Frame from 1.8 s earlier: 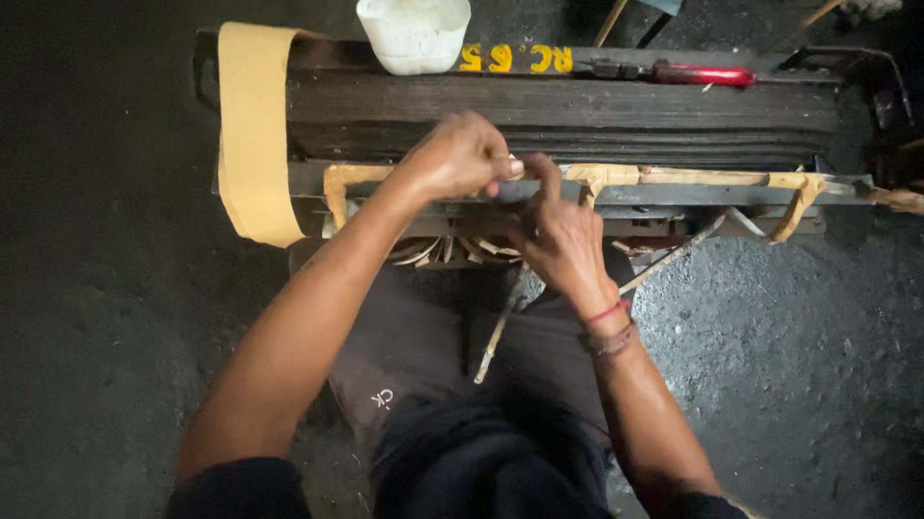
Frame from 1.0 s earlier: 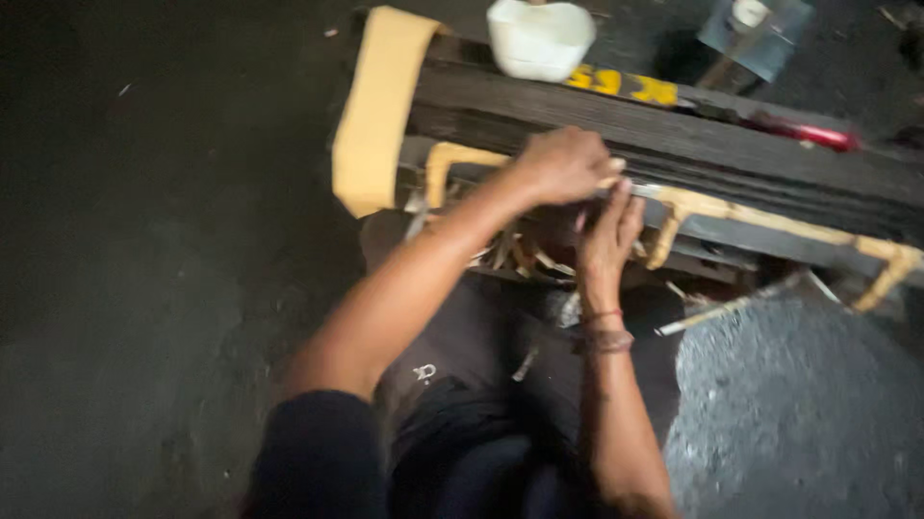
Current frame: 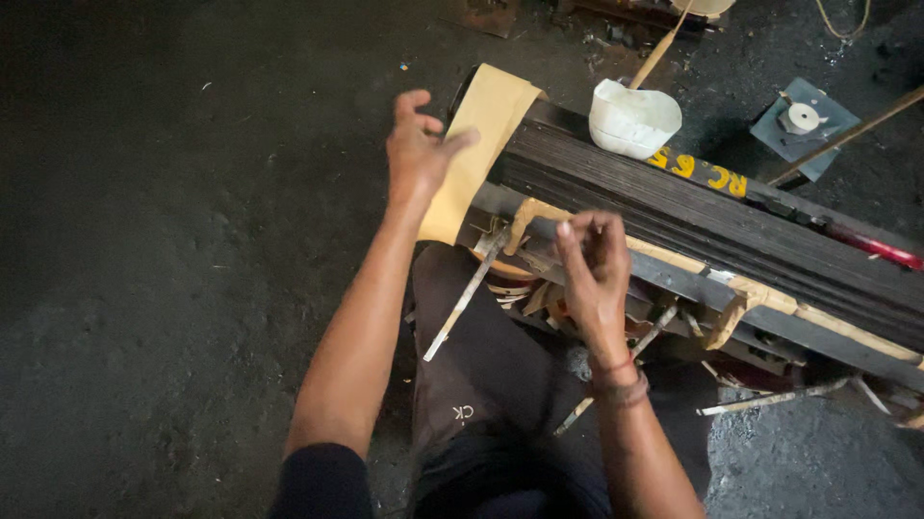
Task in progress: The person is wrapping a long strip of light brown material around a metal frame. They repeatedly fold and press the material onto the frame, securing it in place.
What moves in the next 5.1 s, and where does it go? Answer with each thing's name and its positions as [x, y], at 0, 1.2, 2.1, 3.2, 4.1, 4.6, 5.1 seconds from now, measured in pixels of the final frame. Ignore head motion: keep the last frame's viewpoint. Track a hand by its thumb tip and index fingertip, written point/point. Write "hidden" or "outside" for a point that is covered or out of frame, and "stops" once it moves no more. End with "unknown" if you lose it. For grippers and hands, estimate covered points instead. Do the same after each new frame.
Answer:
light brown paper strip: [474, 147] [667, 468] [778, 406] outside [736, 463] [569, 440] [526, 316]
wide light brown paper strip: hidden hidden hidden hidden hidden [706, 417] [628, 190]
left hand: [460, 133]/[424, 98] [379, 254]/[395, 235] [794, 429]/[812, 411] [755, 471]/[747, 426] [693, 432]/[694, 428] [644, 364]/[634, 362] [507, 163]/[509, 167]
right hand: [562, 231]/[572, 230] outside [688, 428]/[704, 408] outside [799, 471]/[812, 445] [702, 390]/[708, 390] [730, 210]/[759, 195]

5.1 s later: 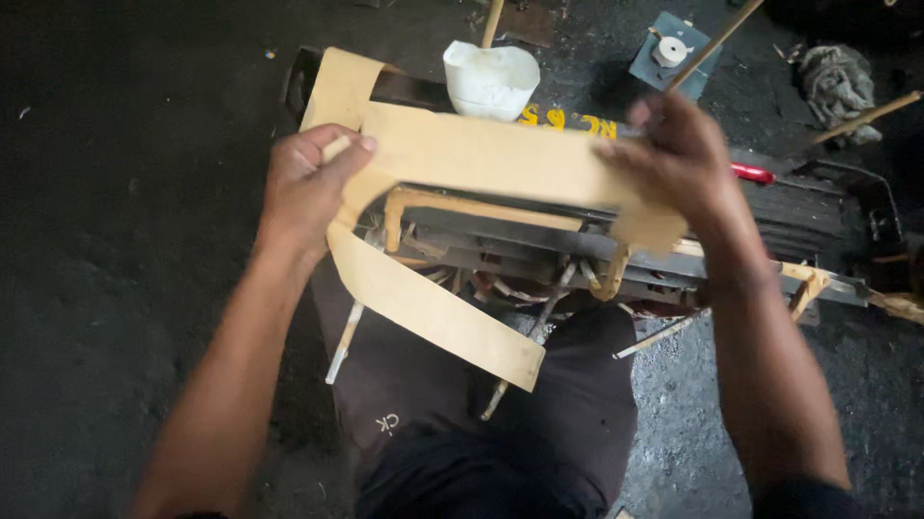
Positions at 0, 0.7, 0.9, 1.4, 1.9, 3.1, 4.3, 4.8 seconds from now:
light brown paper strip: [426, 310] [524, 347] [572, 361] [540, 405] [574, 384] [618, 363] [669, 295] [691, 278]
wide light brown paper strip: [498, 159] [480, 145] stops
left hand: [369, 152]/[375, 155] [542, 307]/[547, 257] [607, 410]/[597, 297] [622, 362]/[630, 342] [627, 340]/[645, 362] [713, 258]/[715, 282] [624, 313]/[619, 339] [579, 320]/[576, 348]
right hand: [603, 159]/[627, 138] [546, 337]/[571, 299] [584, 358]/[620, 329] [649, 333]/[689, 299] [647, 311]/[649, 321] [752, 197]/[744, 203] unknown

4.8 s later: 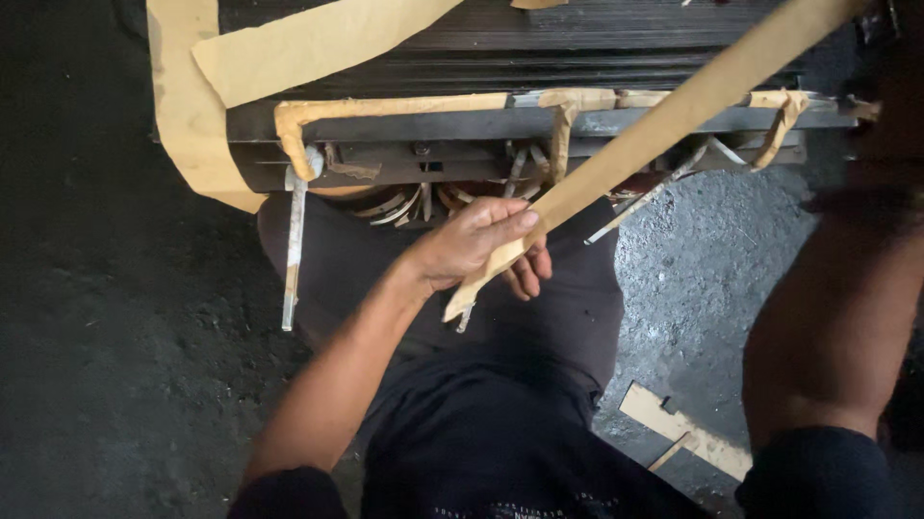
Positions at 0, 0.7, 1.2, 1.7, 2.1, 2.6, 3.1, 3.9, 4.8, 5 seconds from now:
light brown paper strip: [650, 137] [432, 191] [382, 244] [405, 178] [482, 207] [504, 233] [475, 175] [516, 194] [523, 158] [561, 222]
left hand: [531, 212]/[538, 242] [424, 214]/[426, 196] [362, 232]/[402, 219] [386, 150]/[423, 134] [467, 173]/[497, 170] [486, 97]/[495, 79] [486, 72]/[480, 45] [485, 108]/[482, 95] [489, 119]/[492, 96] [487, 122]/[498, 91]
right hand: [876, 28]/[877, 31] [440, 193]/[440, 177] outside [470, 110]/[453, 66] [512, 177]/[494, 139] [508, 209]/[503, 216] [481, 134]/[471, 139] [597, 84]/[565, 80] [536, 193]/[556, 197] [589, 177]/[602, 180]

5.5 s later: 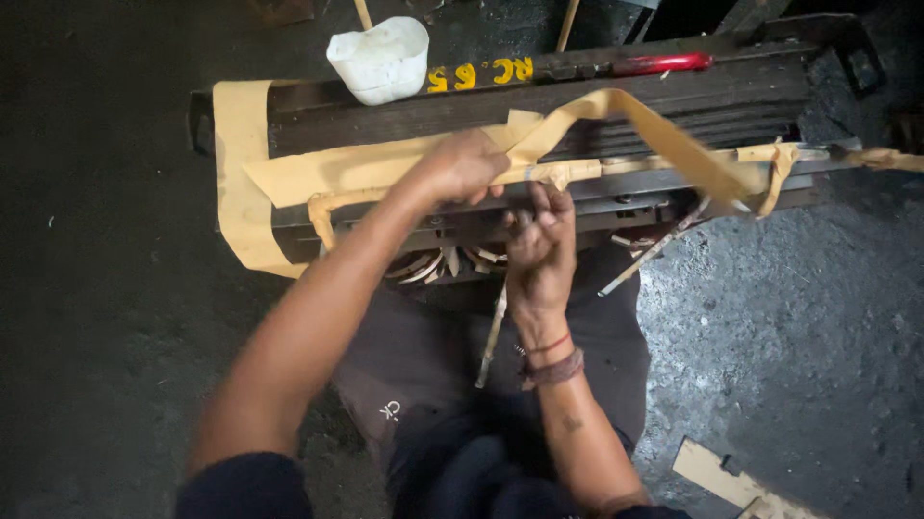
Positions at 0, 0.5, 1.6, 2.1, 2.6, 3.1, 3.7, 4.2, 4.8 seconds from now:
light brown paper strip: [614, 108] [532, 182] [595, 127] [548, 129] [559, 170] [586, 111] [613, 106] [599, 206] [586, 108]
left hand: [508, 160]/[496, 185] [507, 145]/[500, 149] [524, 160]/[538, 153] [524, 162]/[540, 169] [525, 186]/[538, 156] [539, 158]/[524, 163] [534, 157]/[537, 169] [555, 156]/[563, 148] [553, 152]/[536, 176]
right hand: [543, 218]/[551, 189] [522, 224]/[546, 226] [537, 210]/[586, 193] [516, 220]/[544, 195] [579, 165]/[603, 136] [662, 43]/[692, 25] [571, 195]/[590, 185] [605, 189]/[632, 190] [597, 187]/[594, 152]

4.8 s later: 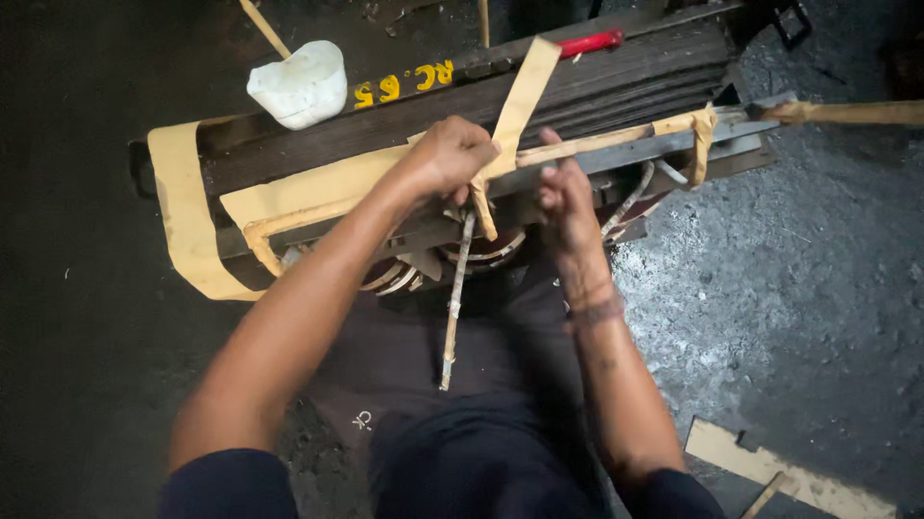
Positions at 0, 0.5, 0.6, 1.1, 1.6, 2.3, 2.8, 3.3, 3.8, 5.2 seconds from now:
light brown paper strip: [520, 101] [524, 194] [531, 197] [522, 123] [519, 194] [518, 153] [537, 149] [569, 129] [534, 154] [535, 136]
left hand: [495, 149]/[483, 174] [501, 189]/[505, 150] [500, 186]/[505, 153] [518, 138]/[505, 174] [522, 163]/[511, 160] [511, 175]/[497, 166] [530, 163]/[511, 160] [554, 144]/[546, 134] [521, 165]/[506, 166] [536, 158]/[535, 146]
right hand: [545, 177]/[540, 142] [533, 194]/[524, 204] [545, 184]/[537, 200] [541, 177]/[531, 135] [535, 196]/[534, 217] [697, 98]/[707, 121] [623, 122]/[656, 125] [657, 119]/[715, 125] [672, 118]/[697, 129] [550, 101]/[571, 101]

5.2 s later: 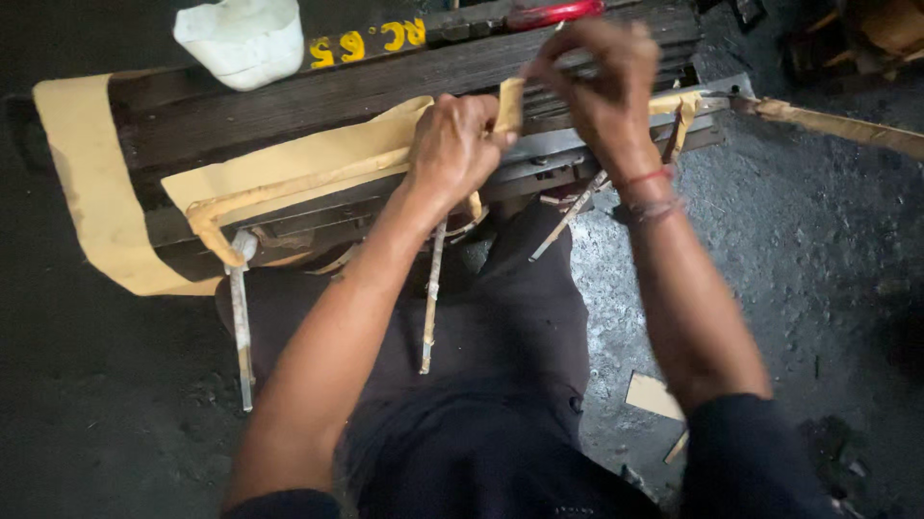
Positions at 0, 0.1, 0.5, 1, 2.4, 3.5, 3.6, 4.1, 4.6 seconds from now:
light brown paper strip: [508, 108] [508, 113] [492, 119] [515, 136] hidden [495, 144] [501, 137] [507, 136] [509, 132]
left hand: [509, 132]/[507, 119] [512, 130]/[506, 113] [501, 110]/[481, 94] [502, 142]/[502, 123] [525, 132]/[531, 126] [495, 171]/[520, 105] [485, 154]/[513, 107] [506, 144]/[509, 128] [498, 89]/[502, 72]
right hand: [532, 71]/[554, 72] [591, 73]/[611, 84] [532, 140]/[518, 103] [513, 145]/[513, 143] [523, 88]/[560, 41] [512, 138]/[503, 151] [512, 137]/[505, 152] [500, 211]/[520, 150] [512, 180]/[540, 104]

